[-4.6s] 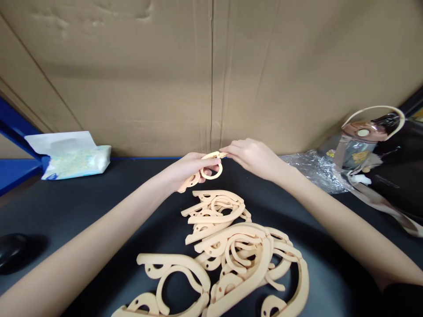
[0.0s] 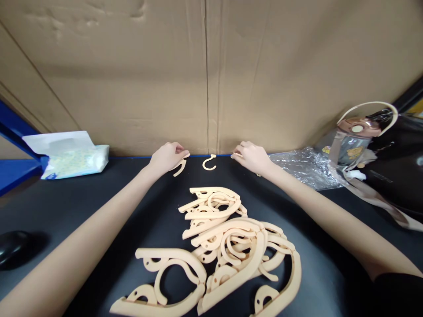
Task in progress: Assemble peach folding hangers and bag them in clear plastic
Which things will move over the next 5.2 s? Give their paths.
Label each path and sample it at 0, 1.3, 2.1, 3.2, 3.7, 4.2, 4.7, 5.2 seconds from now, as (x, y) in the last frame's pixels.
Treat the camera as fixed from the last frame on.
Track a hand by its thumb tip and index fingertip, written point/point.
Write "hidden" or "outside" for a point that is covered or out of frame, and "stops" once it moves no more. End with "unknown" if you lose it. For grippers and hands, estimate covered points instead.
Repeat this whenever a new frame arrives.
peach folding hanger: (216, 199) (256, 167) (263, 163) (212, 153) (203, 152) (207, 155) (223, 139) (230, 140)
peach hanger end piece: hidden (224, 167) (184, 165) hidden hidden hidden hidden hidden
peach hanger hook: hidden hidden (288, 140) (213, 163) (213, 160) (214, 156) (215, 153) (210, 147)
curved peach hanger arm: hidden hidden hidden hidden (236, 162) (246, 165) stops
left hand: (188, 152)/(185, 149) (225, 152)/(225, 159) (190, 151)/(185, 146) (218, 170)/(219, 167) (218, 140)/(219, 152) (213, 136)/(212, 150) (214, 145)/(219, 148) (212, 135)/(215, 144)
right hand: (232, 155)/(235, 158) (235, 149)/(231, 152) (251, 120)/(249, 123) (240, 151)/(234, 151) (232, 162)/(234, 158) (232, 154)/(240, 152) (227, 142)/(227, 144) (231, 140)/(226, 138)

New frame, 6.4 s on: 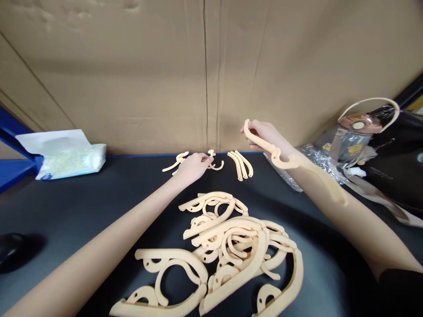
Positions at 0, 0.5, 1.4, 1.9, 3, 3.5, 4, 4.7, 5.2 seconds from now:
peach folding hanger: (284, 162) (202, 126) (223, 164) (217, 165) hidden hidden hidden hidden hidden
left hand: (215, 158)/(211, 155) (197, 123)/(219, 141) (223, 151)/(221, 149) (215, 156)/(203, 131) (191, 152)/(186, 147) (195, 159)/(191, 151) (220, 170)/(219, 162) stops
right hand: (247, 128)/(245, 133) (248, 126)/(252, 122) (233, 161)/(226, 158) (229, 159)/(225, 161) (246, 157)/(248, 151) (236, 154)/(245, 154) (234, 166)/(241, 153) (211, 203)/(213, 196) (233, 225)/(236, 228)

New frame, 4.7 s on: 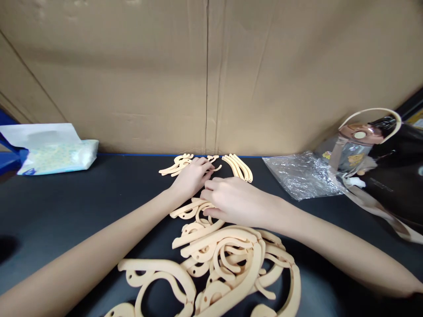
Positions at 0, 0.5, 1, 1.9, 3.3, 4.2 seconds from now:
peach folding hanger: (229, 262) (232, 257) (242, 191) (240, 148) (228, 157) (199, 148)
peach hanger end piece: hidden hidden hidden (208, 169) (167, 165) hidden
peach hanger hook: hidden hidden (227, 187) (251, 163) (265, 165) (196, 164)
left hand: (216, 175)/(216, 167) (216, 175)/(216, 168) (218, 159)/(216, 163) (216, 133)/(218, 149) (177, 149)/(175, 150) (190, 116)/(213, 154)
right hand: (205, 209)/(207, 202) (227, 236)/(231, 239) (229, 174)/(235, 186) (238, 131)/(238, 133) (255, 119)/(258, 120) (242, 144)/(248, 146)

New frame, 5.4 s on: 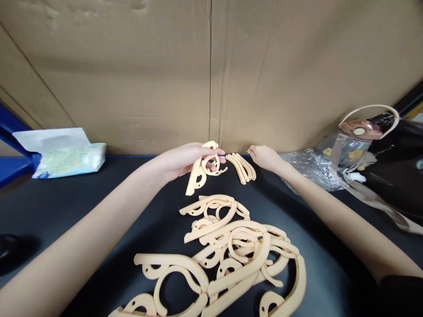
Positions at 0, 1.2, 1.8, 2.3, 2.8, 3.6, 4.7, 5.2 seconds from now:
peach folding hanger: (202, 166) (227, 151) (232, 139) (287, 180) (301, 166) (261, 170) (231, 161) (218, 162)
curved peach hanger arm: (251, 152) hidden (258, 167) stops
peach hanger hook: (210, 164) (235, 135) (222, 150) (227, 147) (213, 162) hidden hidden hidden
left hand: (225, 154)/(227, 157) (221, 122)/(227, 132) (228, 137)/(230, 152) (225, 146)/(226, 157) (215, 157)/(209, 153) (219, 168)/(213, 159) (228, 157)/(227, 161) (222, 150)/(221, 158)
right hand: (246, 157)/(248, 150) (217, 153)/(212, 163) (239, 134)/(231, 126) (246, 138)/(241, 144) (261, 111)/(254, 125) (264, 115)/(265, 113) (257, 122)/(260, 121) (233, 154)/(228, 151)

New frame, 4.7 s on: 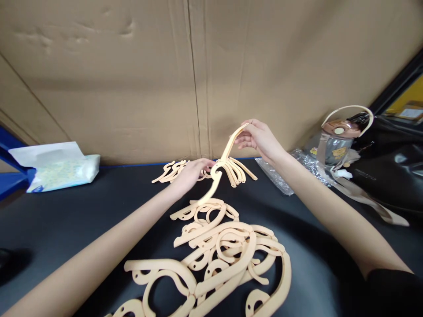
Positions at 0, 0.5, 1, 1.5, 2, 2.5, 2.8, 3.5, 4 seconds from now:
peach folding hanger: (219, 166) (207, 167) (211, 172) hidden hidden hidden hidden hidden hidden
peach folding hanger: (202, 219) (202, 219) (202, 219) (202, 219) (202, 219) (202, 219) (202, 219) (206, 185) (223, 155)
left hand: (217, 162)/(217, 166) (210, 156)/(210, 163) (221, 163)/(219, 165) (212, 164)/(209, 172) (177, 163)/(173, 162) (177, 161)/(173, 161) (181, 156)/(175, 158) (191, 142)/(197, 161) (210, 144)/(216, 146)
right hand: (241, 128)/(243, 127) (220, 159)/(216, 157) (217, 163)/(218, 164) (238, 141)/(233, 148) (229, 160)/(232, 161) (237, 166)/(238, 162) (234, 162)/(237, 163) (204, 171)/(206, 174) (219, 141)/(223, 143)

